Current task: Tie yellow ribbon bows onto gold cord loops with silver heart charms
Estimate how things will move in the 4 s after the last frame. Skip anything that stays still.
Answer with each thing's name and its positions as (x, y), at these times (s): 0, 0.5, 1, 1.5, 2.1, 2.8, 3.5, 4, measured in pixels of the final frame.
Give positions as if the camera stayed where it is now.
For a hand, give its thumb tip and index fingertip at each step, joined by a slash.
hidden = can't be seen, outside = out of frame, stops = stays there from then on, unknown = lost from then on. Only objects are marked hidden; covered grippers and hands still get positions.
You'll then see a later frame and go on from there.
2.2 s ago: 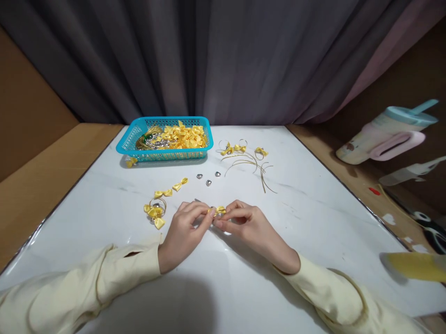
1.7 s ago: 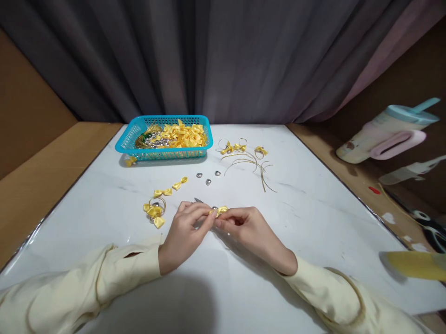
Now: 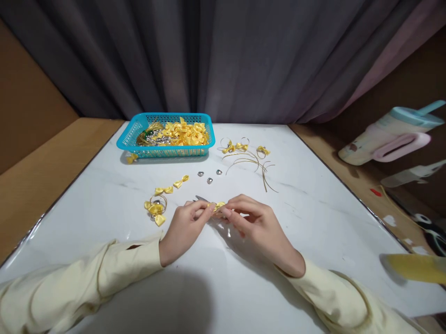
left hand: (215, 205)/(217, 216) (215, 205)/(216, 215) (215, 207)/(216, 215) (215, 207)/(216, 216) (217, 213)/(214, 219) (217, 209)/(215, 221) (221, 214)/(217, 220) (219, 213)/(213, 220)
right hand: (224, 209)/(219, 216) (223, 210)/(222, 217) (215, 214)/(216, 219) (215, 215)/(215, 221) (214, 215)/(216, 223) (215, 217)/(217, 223) (214, 215)/(217, 224) (219, 218)/(217, 217)

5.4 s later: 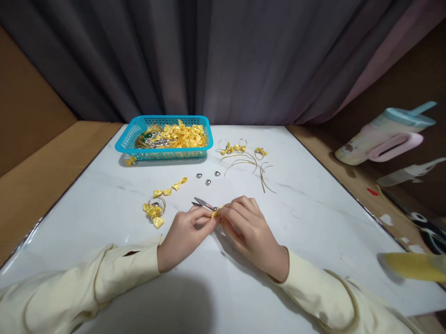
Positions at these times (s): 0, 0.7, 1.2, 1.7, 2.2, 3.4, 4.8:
yellow bow on gold cord loop with silver heart: (215, 212) (215, 212) (216, 211) (214, 204) (217, 205) (223, 212) (220, 210)
left hand: (216, 218)/(218, 224) (219, 217)/(217, 222) (219, 216)/(219, 220) (216, 208)/(213, 214) (218, 210)/(215, 217) (223, 217)/(221, 224) (222, 216)/(219, 218)
right hand: (223, 217)/(217, 219) (224, 217)/(219, 219) (227, 217)/(219, 219) (222, 222)/(213, 219) (217, 221)/(213, 231) (220, 222)/(224, 238) (227, 217)/(220, 222)

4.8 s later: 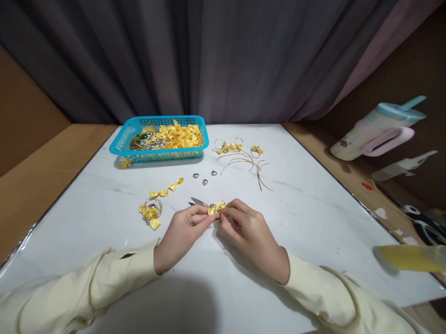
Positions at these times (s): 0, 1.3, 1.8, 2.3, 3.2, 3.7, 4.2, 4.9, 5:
yellow bow on gold cord loop with silver heart: (216, 209) (215, 214) (217, 216) (215, 217) (219, 222) (222, 218) (206, 222) (197, 246) (193, 240)
left hand: (217, 215)/(215, 217) (217, 218)/(218, 223) (215, 221)/(219, 223) (215, 222)/(219, 226) (218, 224)/(218, 237) (217, 217)/(220, 223) (208, 207)/(209, 206) (223, 223)/(220, 233) (217, 220)/(216, 230)
right hand: (223, 216)/(217, 220) (224, 221)/(217, 225) (223, 218)/(218, 219) (223, 220)/(218, 225) (225, 221)/(219, 225) (231, 215)/(224, 219) (230, 211)/(229, 217) (231, 212)/(225, 209) (227, 203)/(223, 201)

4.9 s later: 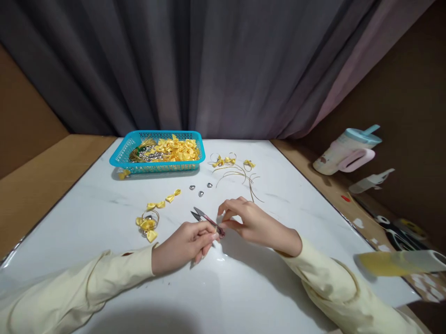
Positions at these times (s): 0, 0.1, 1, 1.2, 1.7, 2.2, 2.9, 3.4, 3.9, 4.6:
yellow bow on gold cord loop with silver heart: (194, 257) (190, 251) (180, 246) (182, 256) (181, 256) (183, 254) (181, 257) (181, 258) (179, 260) (177, 261)
pink-handled thread snips: (209, 221) (209, 221) (253, 228) (240, 238) (225, 237) (220, 237) (220, 243) (214, 241) stops
left hand: (219, 233)/(216, 244) (214, 230)/(212, 241) (204, 226)/(210, 232) (203, 226)/(212, 228) (201, 215)/(213, 222) (203, 229)/(213, 220) (205, 232)/(214, 218) (205, 234)/(211, 213) (205, 234)/(207, 208) (205, 234)/(209, 210)
right hand: (226, 223)/(220, 220) (222, 215)/(219, 212) (256, 231)/(246, 218) (252, 247)/(234, 231) (236, 249)/(223, 241) (220, 237)/(221, 255) (218, 238)/(213, 254) (212, 237)/(204, 250) (210, 242)/(205, 253) (212, 239)/(204, 248)

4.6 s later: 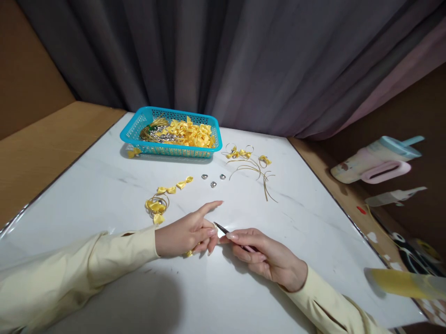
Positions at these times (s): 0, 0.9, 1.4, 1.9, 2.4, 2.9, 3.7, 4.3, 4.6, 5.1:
left hand: (223, 230)/(224, 203) (224, 232)/(225, 205) (224, 234)/(226, 207) (224, 236)/(227, 210) (223, 237)/(229, 213) (224, 239)/(229, 215) (220, 236)/(228, 213) stops
right hand: (229, 236)/(219, 243) (230, 234)/(223, 247) (232, 237)/(226, 247) (230, 236)/(227, 248) (230, 237)/(226, 249) (229, 239)/(225, 249) (237, 236)/(233, 249) (229, 235)/(224, 249) (226, 235)/(223, 248) (228, 236)/(226, 247)

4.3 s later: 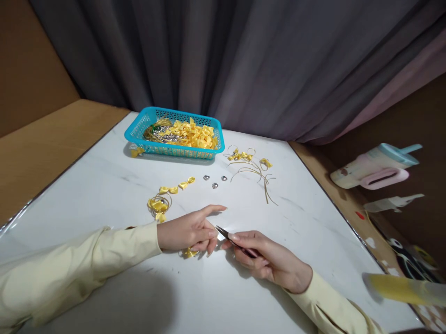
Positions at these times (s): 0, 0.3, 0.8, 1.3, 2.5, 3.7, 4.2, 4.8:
left hand: (223, 233)/(228, 212) (223, 234)/(228, 212) (224, 233)/(229, 211) (226, 235)/(225, 236) (226, 239)/(223, 238) (227, 240)/(226, 237) stops

